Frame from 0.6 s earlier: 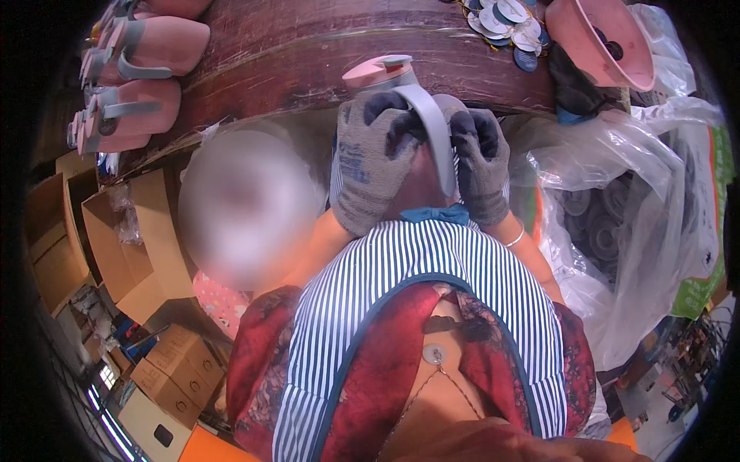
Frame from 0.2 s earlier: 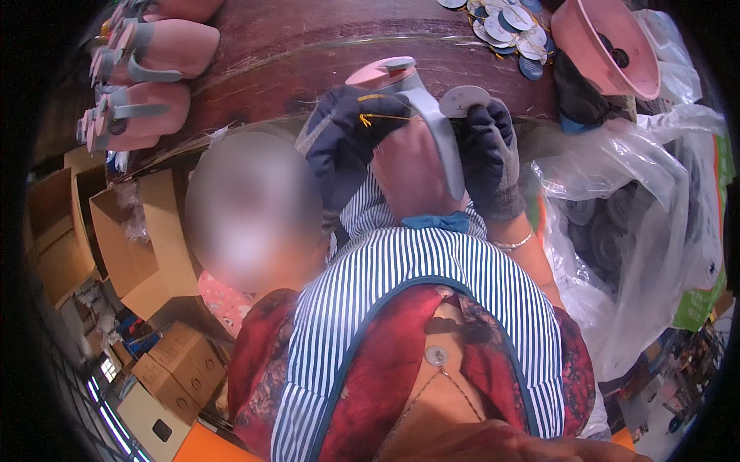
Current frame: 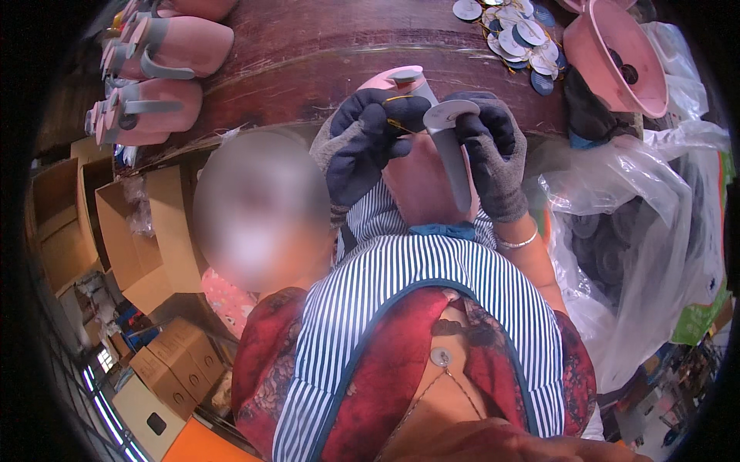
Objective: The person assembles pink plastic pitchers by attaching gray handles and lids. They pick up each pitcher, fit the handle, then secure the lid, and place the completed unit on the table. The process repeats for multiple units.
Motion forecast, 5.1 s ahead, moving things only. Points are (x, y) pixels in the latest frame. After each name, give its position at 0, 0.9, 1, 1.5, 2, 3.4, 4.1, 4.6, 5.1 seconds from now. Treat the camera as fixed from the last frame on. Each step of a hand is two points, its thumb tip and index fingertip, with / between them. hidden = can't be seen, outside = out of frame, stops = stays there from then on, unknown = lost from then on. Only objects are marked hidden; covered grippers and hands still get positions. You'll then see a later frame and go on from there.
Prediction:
pink pitcher with gray handle: (423, 162) (409, 152) (403, 155) (416, 171) (291, 138) (193, 69) stops
round tag with gold string: (450, 113) (421, 121) hidden hidden hidden hidden (170, 69) stops
pink pitcher with gray handle: hidden hidden hidden hidden hidden outside (391, 211) (407, 204) (404, 202)
gray threaded base cap: hidden hidden hidden hidden hidden (492, 168) (555, 236) (515, 268) (507, 266)
left hand: (371, 110)/(400, 94) (383, 50)/(417, 12) (357, 58)/(375, 23) (390, 158)/(385, 101) (228, 124)/(217, 82) outside (248, 176)/(247, 154) (295, 155)/(289, 134) (349, 139)/(358, 120)
right hand: (461, 125)/(457, 105) (414, 149)/(441, 83) (407, 172)/(429, 96) (385, 167)/(397, 110) (601, 211)/(610, 200) (470, 199)/(477, 171) (530, 311)/(562, 207) (473, 334)/(508, 274) (475, 342)/(489, 284)

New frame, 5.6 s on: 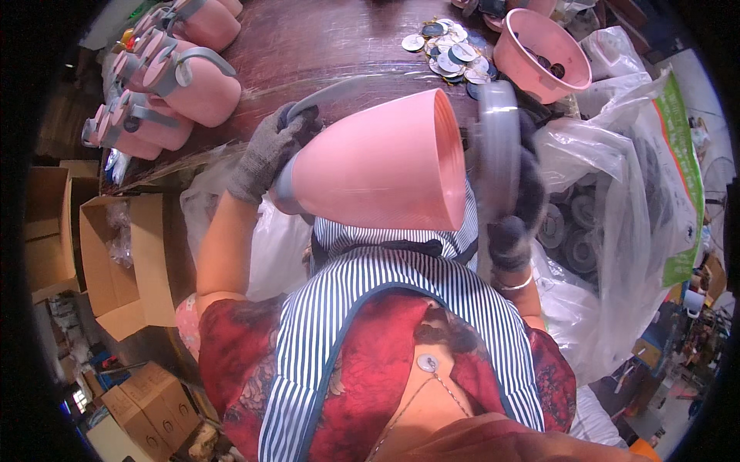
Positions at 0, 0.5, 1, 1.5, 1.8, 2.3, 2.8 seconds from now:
pink pitcher with gray handle: (370, 164) (390, 155) (399, 175) (393, 130) (392, 149) (398, 131) (390, 120)
gray threaded base cap: (497, 152) (488, 159) (491, 186) (471, 179) (482, 164) (495, 136) (497, 117)
left hand: (311, 118)/(317, 112) (296, 106)/(291, 91) (324, 121)/(324, 98) (347, 106)/(354, 78) (324, 127)/(317, 108) (316, 122)/(306, 107) (288, 112)/(282, 102)
right hand: (498, 229)/(496, 144) (472, 203)/(479, 141) (452, 191)/(478, 132) (420, 181)/(425, 137) (474, 152)/(476, 123) (509, 156)/(488, 129) (517, 163)/(506, 131)

